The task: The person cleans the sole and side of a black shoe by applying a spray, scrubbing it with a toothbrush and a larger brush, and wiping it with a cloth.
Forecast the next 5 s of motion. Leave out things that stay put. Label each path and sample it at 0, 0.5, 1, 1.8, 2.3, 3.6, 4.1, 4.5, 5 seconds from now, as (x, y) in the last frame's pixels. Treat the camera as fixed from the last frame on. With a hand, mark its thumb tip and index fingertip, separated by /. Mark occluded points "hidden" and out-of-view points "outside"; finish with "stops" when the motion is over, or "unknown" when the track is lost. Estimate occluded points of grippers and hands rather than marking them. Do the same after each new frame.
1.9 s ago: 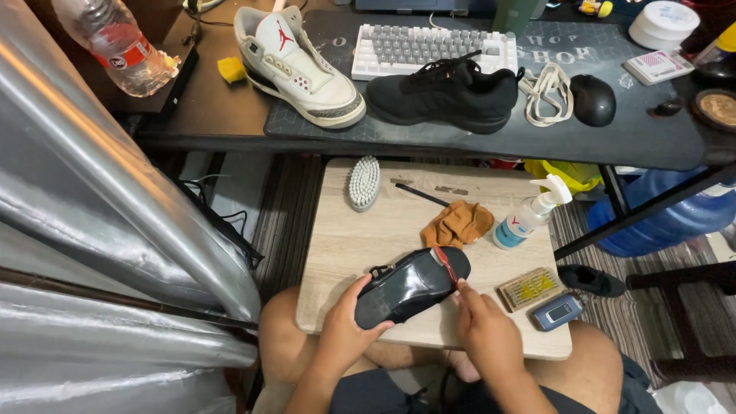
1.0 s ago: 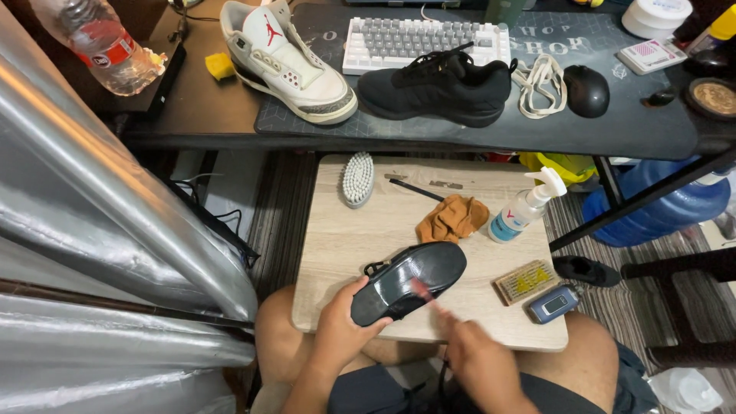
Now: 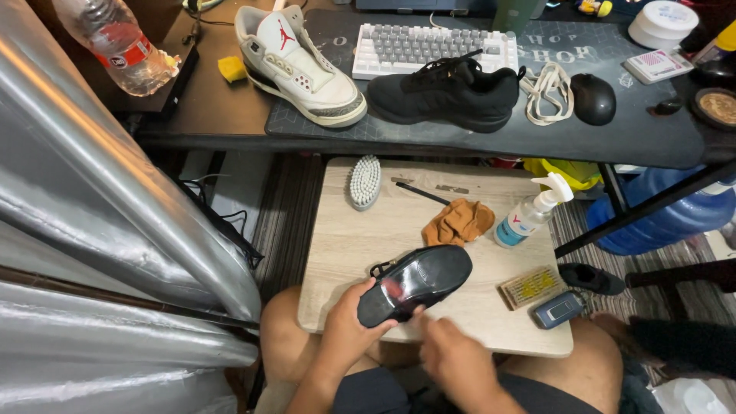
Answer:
red toothbrush: (413, 310) (407, 312) (442, 289) (411, 319) (443, 296) (416, 315) (417, 313) (447, 287) (469, 301)
right hand: (426, 346)/(417, 310) (419, 342)/(413, 313) (446, 314)/(447, 290) (423, 348)/(417, 320) (449, 321)/(446, 298) (426, 348)/(422, 318) (431, 348)/(427, 311) (456, 315)/(452, 286) (480, 336)/(476, 305)

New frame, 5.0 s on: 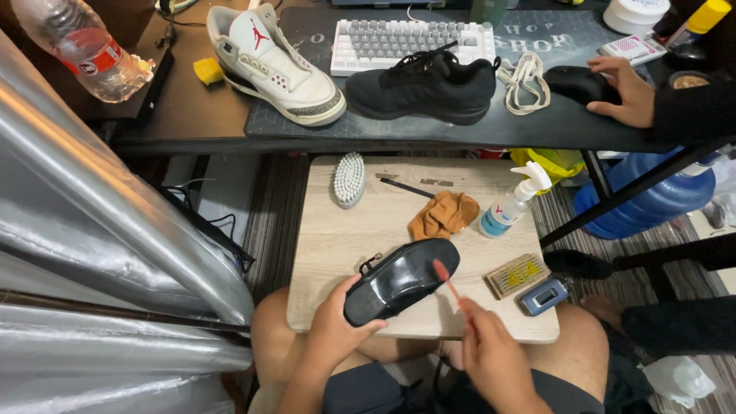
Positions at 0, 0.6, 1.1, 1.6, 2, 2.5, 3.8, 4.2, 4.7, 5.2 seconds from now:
black leather shoe with buckle strap: (401, 281) (396, 277) (396, 277) (397, 277) (397, 277) (397, 277) (421, 315) (435, 321) (421, 326) (364, 271)
red toothbrush: (457, 296) (400, 317) (398, 311) (413, 283) (420, 281) (430, 287) (485, 260) (489, 255) (454, 236) (447, 273)
left hand: (386, 324)/(358, 276) (377, 316)/(355, 275) (376, 315)/(355, 275) (375, 314)/(356, 275) (376, 315)/(356, 276) (378, 316)/(356, 274) (375, 365)/(364, 295) (344, 313)/(382, 306) (380, 297)/(427, 305) (334, 253)/(377, 254)
right hand: (469, 330)/(464, 299) (413, 348)/(403, 314) (420, 341)/(400, 310) (428, 316)/(418, 282) (428, 322)/(423, 278) (438, 314)/(432, 286) (521, 281)/(477, 270) (504, 262)/(477, 253) (464, 238)/(441, 234) (452, 285)/(444, 267)

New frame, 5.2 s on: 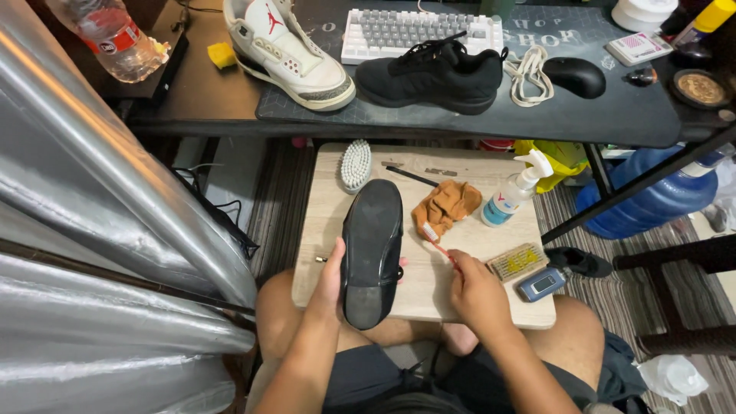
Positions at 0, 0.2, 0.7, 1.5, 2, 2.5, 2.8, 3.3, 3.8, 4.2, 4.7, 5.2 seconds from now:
black leather shoe with buckle strap: (371, 253) (378, 256) (377, 256) (387, 254) (390, 244) (375, 242) (369, 242) (374, 241) (373, 245) (373, 251) (377, 251) (379, 251)
red toothbrush: (452, 259) (438, 261) (439, 247) (437, 249) (437, 249) (437, 249) (437, 249) (437, 249) (437, 249) (437, 249) (436, 253) (408, 264)
spray bottle with blue label: (511, 194) (511, 194) (511, 194) (512, 207) (511, 276) (429, 327) (419, 334) (418, 327) (501, 209) (507, 209) (507, 202) (507, 202)
left hand: (342, 234)/(385, 238) (336, 233)/(389, 237) (342, 234)/(395, 236) (366, 257)/(390, 237) (369, 244)/(409, 237) (342, 240)/(397, 233) (342, 236)/(389, 238) (349, 235)/(393, 233) (340, 230)/(384, 233) (345, 232)/(385, 233) (352, 240)/(389, 243) (355, 228)/(399, 242)
right hand: (456, 272)/(449, 254) (448, 283)/(436, 260) (442, 257)/(430, 233) (512, 211)/(523, 190) (512, 278)/(510, 241) (409, 301)/(404, 281) (397, 302)/(393, 287) (396, 298)/(393, 279) (516, 194)/(538, 171) (526, 202)/(570, 185) (438, 265)/(432, 250) (432, 286)/(416, 262)

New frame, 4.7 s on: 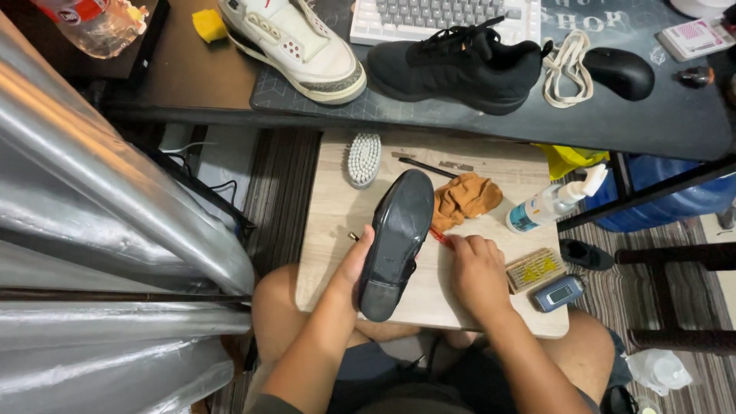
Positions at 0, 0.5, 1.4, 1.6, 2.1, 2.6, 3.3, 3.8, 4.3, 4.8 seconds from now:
red toothbrush: (459, 248) (435, 267) (435, 268) (437, 266) (417, 289) (418, 289) (446, 247) (436, 266) (426, 282) (415, 293)
left hand: (370, 231)/(409, 235) (375, 219)/(420, 234) (381, 221)/(418, 236) (382, 221)/(419, 243) (383, 223)/(413, 239) (385, 227)/(411, 220) (392, 235)/(416, 225) (377, 224)/(412, 250) (377, 222)/(416, 242) (375, 222)/(411, 232)
right hand: (458, 258)/(452, 241) (456, 286)/(441, 261) (463, 292)/(439, 270) (458, 296)/(439, 266) (441, 307)/(422, 284) (443, 306)/(422, 282) (460, 272)/(445, 256) (453, 296)/(436, 264) (443, 309)/(426, 281) (434, 312)/(423, 297)

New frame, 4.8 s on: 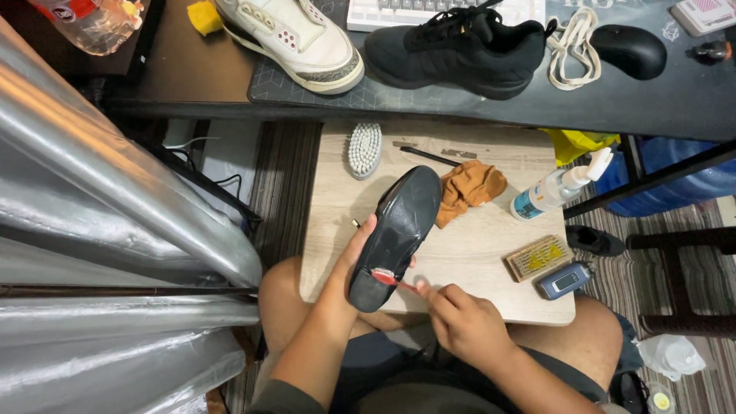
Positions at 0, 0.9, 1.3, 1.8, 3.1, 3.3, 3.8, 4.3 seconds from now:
black leather shoe with buckle strap: (396, 238) (400, 240) (399, 240) (387, 252) (371, 238) (373, 236) stops
red toothbrush: (415, 290) (415, 274) (471, 231) (492, 253) (486, 275) stops
orange-brown cloth: (470, 189) (470, 189) (470, 189) (470, 189) (389, 216) (405, 197) (383, 216) (370, 238)
left hand: (375, 218)/(412, 227) (381, 218)/(418, 229) (380, 213)/(418, 233) (387, 232)/(386, 219) (372, 282)/(331, 238) (372, 278)/(329, 237) (371, 277)/(329, 238) (365, 278)/(325, 239)
right hand: (435, 307)/(425, 293) (433, 293)/(420, 270) (477, 252)/(478, 226) (500, 291)/(495, 256) (366, 261)/(353, 251) (385, 229)/(374, 218) (368, 241)/(365, 235) (354, 265)/(347, 257)

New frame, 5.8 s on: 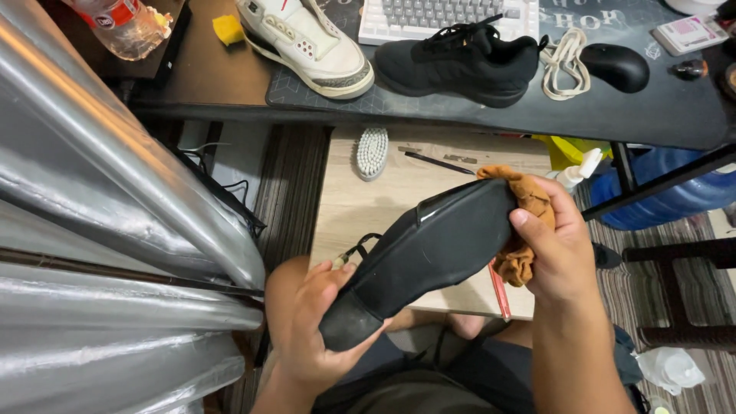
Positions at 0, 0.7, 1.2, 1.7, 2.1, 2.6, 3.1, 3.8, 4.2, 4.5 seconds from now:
black leather shoe with buckle strap: (420, 255) (435, 258) (435, 292) (408, 267) (401, 263) (383, 261) (362, 239) (377, 249) (394, 260) (395, 260)
orange-brown cloth: (521, 219) (544, 225) (505, 220) (403, 289) (413, 275) (401, 281) (398, 282) (389, 278) (404, 259) (397, 259)
left hand: (383, 323)/(336, 287) (398, 332)/(348, 267) (399, 315)/(430, 274) (364, 250)/(397, 281) (363, 237)/(417, 268) (346, 229)/(400, 248) (318, 213)/(370, 208) (346, 210)/(381, 218) (362, 215)/(384, 227) (367, 219)/(386, 225)
right hand: (517, 215)/(517, 180) (539, 228)/(545, 194) (492, 228)/(500, 199) (394, 317)/(382, 303) (388, 317)/(373, 304) (385, 311)/(373, 294) (405, 306)/(393, 288) (391, 306)/(369, 294) (399, 290)/(383, 282) (402, 276)/(389, 273)

